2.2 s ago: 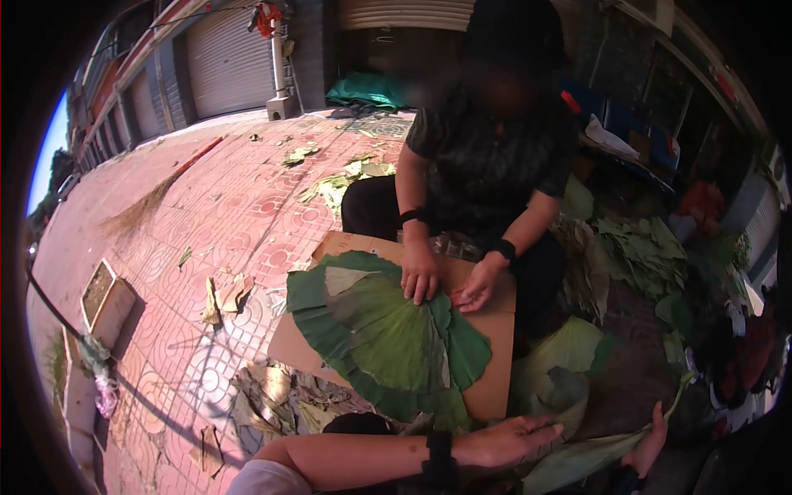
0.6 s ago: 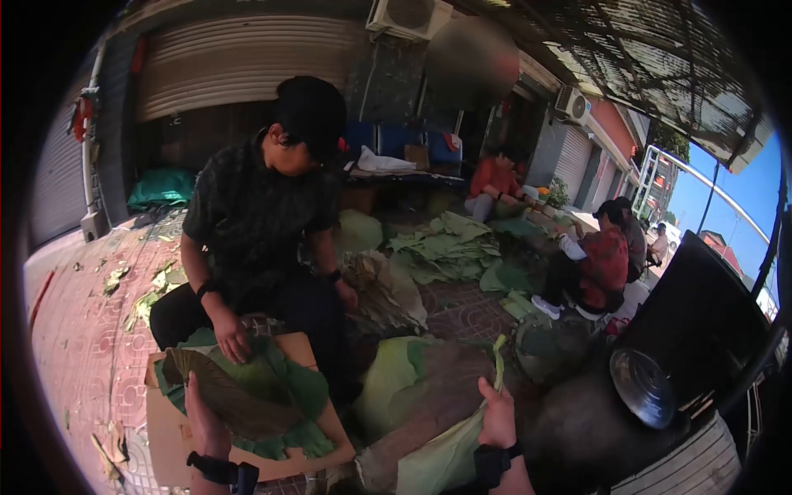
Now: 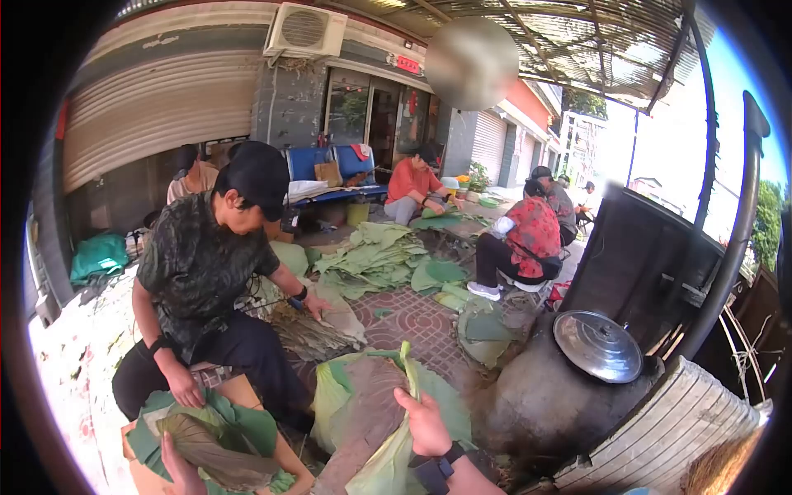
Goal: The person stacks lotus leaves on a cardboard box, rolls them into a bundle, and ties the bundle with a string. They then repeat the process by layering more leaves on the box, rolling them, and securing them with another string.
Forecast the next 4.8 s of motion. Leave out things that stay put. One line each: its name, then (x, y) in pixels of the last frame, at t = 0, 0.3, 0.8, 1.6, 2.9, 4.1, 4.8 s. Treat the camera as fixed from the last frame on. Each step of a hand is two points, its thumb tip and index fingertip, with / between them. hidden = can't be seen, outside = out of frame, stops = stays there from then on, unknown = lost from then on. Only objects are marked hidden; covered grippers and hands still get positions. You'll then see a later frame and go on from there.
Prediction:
small olive-brown lotus leaf: (220, 452) (218, 452) (213, 447) (275, 456) (308, 483) (307, 484) (306, 474)
large dried brown lotus leaf: (369, 415) (361, 413) (362, 409) (360, 413) (350, 415) stops
left hand: (165, 432)/(173, 423) (170, 433)/(175, 424) (165, 433)/(170, 427) (255, 451)/(260, 439) (298, 463)/(303, 454) stops
right hand: (398, 391)/(394, 386) (387, 390)/(383, 385) (399, 390)/(395, 381) (391, 398)/(387, 393) (376, 398)/(377, 402) (383, 397)/(379, 387) (386, 398)/(380, 391)

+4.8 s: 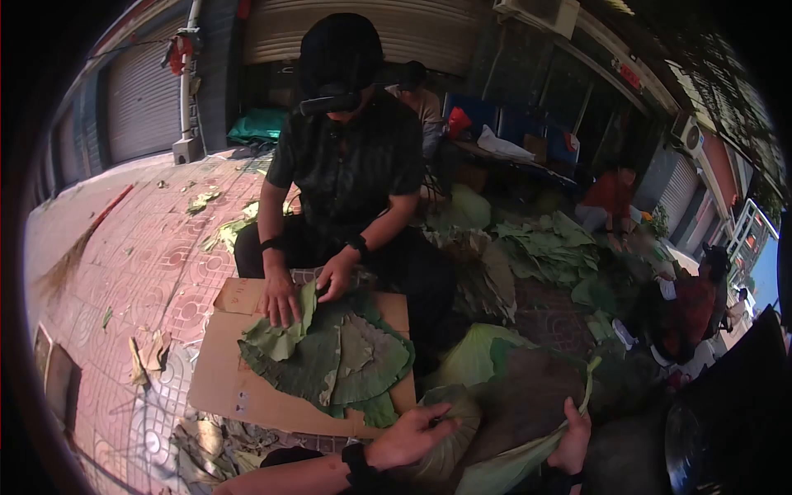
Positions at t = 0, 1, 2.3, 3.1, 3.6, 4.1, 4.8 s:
large fresh green lotus leaf: (520, 462) (520, 469) (521, 467) (512, 465) (536, 456) stops
left hand: (455, 424)/(450, 409) (459, 428)/(458, 420) (460, 429)/(457, 417) (456, 431)/(450, 413) (451, 423)/(455, 422) stops

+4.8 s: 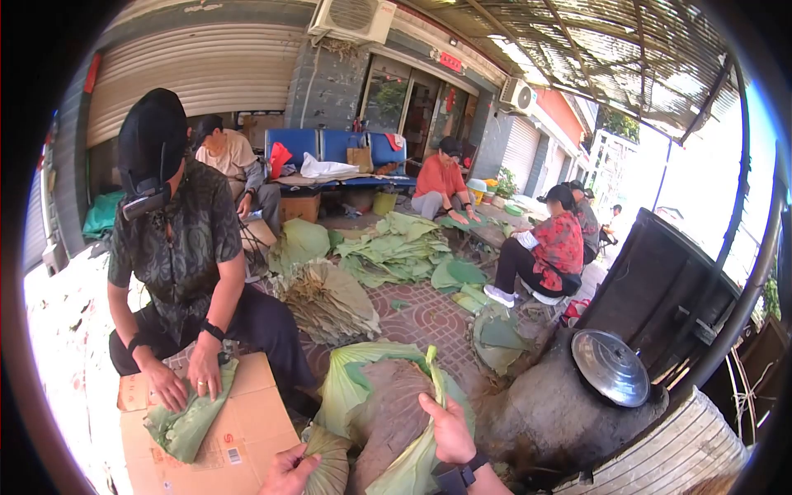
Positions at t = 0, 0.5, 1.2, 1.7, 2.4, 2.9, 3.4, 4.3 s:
large fresh green lotus leaf: (415, 458) (411, 460) (417, 456) (419, 453) (416, 453) (415, 455) (414, 454) (392, 471)
small olive-brown lotus leaf: (325, 460) (326, 459) (331, 458) (333, 457) (333, 458) (332, 458) (337, 455) (310, 462)
large dried brown lotus leaf: (391, 415) (390, 414) (392, 413) (394, 412) (392, 411) (390, 412) (389, 411) (370, 415)
left hand: (316, 458)/(325, 450) (317, 457)/(327, 450) (322, 459)/(326, 451) (320, 457)/(329, 449) (321, 458)/(328, 451) (320, 458)/(329, 452) (325, 456)/(331, 451) (314, 451)/(304, 432)
right hand: (422, 398)/(418, 387) (422, 396)/(417, 387) (422, 397)/(417, 390) (423, 394)/(417, 387) (420, 394)/(415, 385) (418, 398)/(414, 391) (418, 396)/(413, 389) (406, 396)/(397, 385)

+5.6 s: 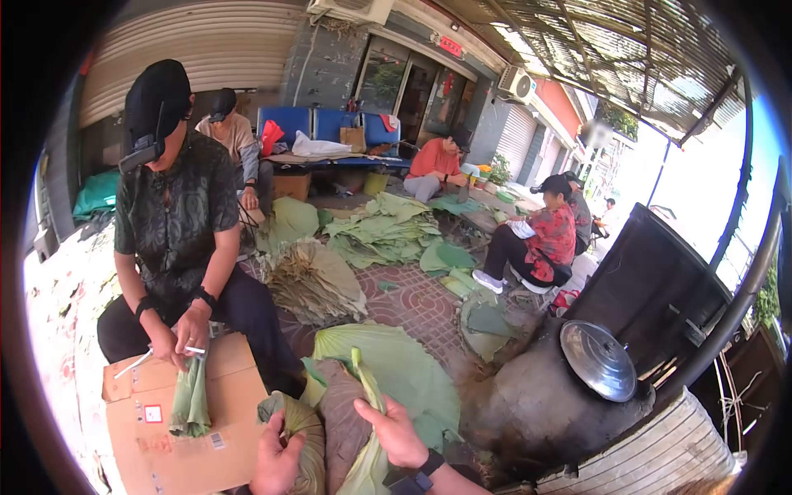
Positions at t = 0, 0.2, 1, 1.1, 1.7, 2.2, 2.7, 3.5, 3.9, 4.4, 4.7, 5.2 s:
large fresh green lotus leaf: (369, 445) (343, 429) (356, 474) (354, 477) (328, 442) (351, 441) (362, 460) (367, 410) (301, 362) (300, 371) (299, 370) (309, 373)
small olive-brown lotus leaf: (295, 436) (288, 419) (267, 411) (263, 410) (270, 411) (272, 411) (269, 417) outside hidden hidden hidden hidden
large dried brown lotus leaf: (343, 421) (323, 428) (306, 428) (303, 427) (301, 461) (313, 452) (316, 466) (298, 490) (303, 461) (296, 451) (300, 451) (300, 457)
left hand: (304, 438)/(295, 410) (333, 445)/(304, 409) (324, 439)/(289, 406) (326, 440)/(285, 405) (306, 430)/(296, 407) (297, 424)/(290, 400) (307, 431)/(304, 424) (289, 469)/(297, 459) (307, 475)/(315, 456) (311, 455)/(314, 437) (313, 452)/(316, 437) (307, 453)/(309, 438)
right hand: (359, 403)/(353, 393) (325, 421)/(323, 403) (334, 404)/(311, 411) (330, 409)/(311, 416) (305, 439)/(300, 417) (336, 410)/(328, 414) (338, 411)/(330, 410) (412, 370)/(403, 362) (382, 335)/(374, 322) (359, 341)/(350, 339) (370, 342)/(361, 337) (375, 341)/(365, 337)

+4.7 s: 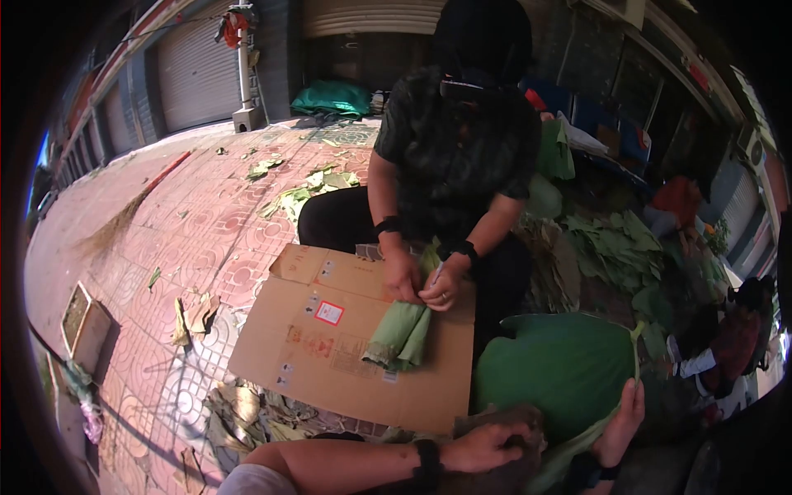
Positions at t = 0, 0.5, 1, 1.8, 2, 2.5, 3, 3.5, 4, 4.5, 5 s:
large fresh green lotus leaf: (563, 374) (575, 387) (562, 392) (644, 389) (684, 389) (530, 379) (386, 358) (428, 397) stops
small olive-brown lotus leaf: hidden hidden hidden hidden hidden hidden hidden hidden (500, 413) (415, 347) (329, 338)
large dried brown lotus leaf: (505, 445) (504, 451) (493, 458) (523, 456) (522, 463) (510, 461) (496, 458) (481, 455) (550, 432) (581, 423) (572, 422)
left hand: (520, 454)/(528, 439) (516, 453)/(524, 438) (514, 451)/(523, 436) (515, 456)/(522, 452) (515, 473)/(520, 468) outside (475, 484)/(494, 475) (493, 409)/(501, 392) (516, 402)/(513, 360) (355, 315)/(358, 297) (292, 304)/(298, 292)
right hand: (634, 381)/(625, 371) (640, 383)/(631, 373) (640, 384)/(631, 375) (650, 387)/(643, 374) (686, 400)/(680, 383) (625, 370)/(604, 347) (467, 381)/(486, 348) (520, 429)/(540, 391) (590, 403)/(576, 402) (650, 405)/(645, 394) (651, 405)/(647, 390)

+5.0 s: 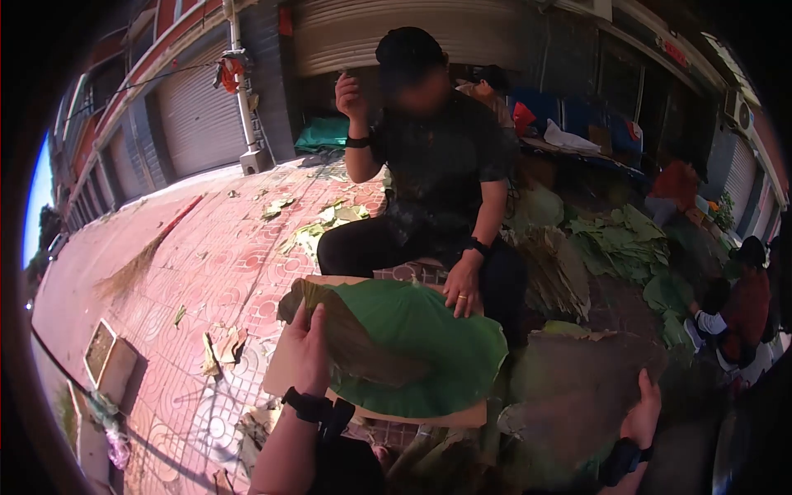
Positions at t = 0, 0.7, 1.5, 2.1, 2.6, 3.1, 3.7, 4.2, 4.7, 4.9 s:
small olive-brown lotus leaf: (353, 340) (378, 353) (408, 326) (408, 326) (408, 326) (408, 326) (408, 326) (408, 326) hidden hidden
large dried brown lotus leaf: (575, 396) (578, 406) (552, 426) (534, 421) (502, 425) (479, 421) (427, 396) (434, 376) (426, 341) (426, 341)
left hand: (322, 307)/(325, 300) (347, 301)/(339, 285) (502, 409)/(515, 366) (475, 375)/(473, 373) (449, 372)/(444, 367) (402, 373)/(404, 372) (341, 325)/(339, 327) (317, 318)/(311, 307) (402, 364)/(400, 341) (451, 386)/(452, 368)
right hand: (649, 369)/(645, 358) (641, 371)/(638, 368) (601, 391)/(589, 383) (606, 391)/(602, 381) (598, 395)/(592, 398) (576, 386)/(571, 397) (514, 368)/(513, 381) (499, 363)/(499, 358) (594, 361)/(601, 360) (589, 366)/(608, 361)

